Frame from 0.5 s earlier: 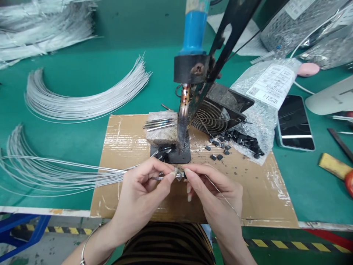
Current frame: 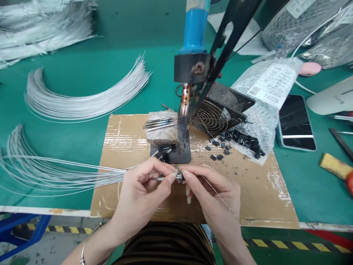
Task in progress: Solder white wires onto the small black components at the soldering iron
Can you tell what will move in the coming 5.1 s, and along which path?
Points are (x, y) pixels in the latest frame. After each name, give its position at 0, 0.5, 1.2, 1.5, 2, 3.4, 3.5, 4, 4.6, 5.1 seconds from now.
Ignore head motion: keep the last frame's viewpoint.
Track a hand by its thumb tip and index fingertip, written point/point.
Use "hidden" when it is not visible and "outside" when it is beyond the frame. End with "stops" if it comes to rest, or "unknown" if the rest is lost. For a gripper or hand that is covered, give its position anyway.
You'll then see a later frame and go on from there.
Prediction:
bundle of white wires: (72, 175) (73, 175) (73, 174) (76, 173) (77, 169) (74, 171) stops
small black component: (182, 177) (184, 172) (181, 166) (182, 163) (181, 155) stops
thin solder wire: (217, 194) (213, 199) (208, 205) (214, 196) (214, 189) (213, 189) (213, 190) (211, 192) stops
left hand: (176, 177)/(176, 185) (177, 173)/(176, 179) (173, 168)/(174, 173) (173, 164)/(175, 170) (174, 157)/(173, 162) (172, 155)/(173, 160) (172, 155)/(173, 160) (172, 157)/(174, 162) stops

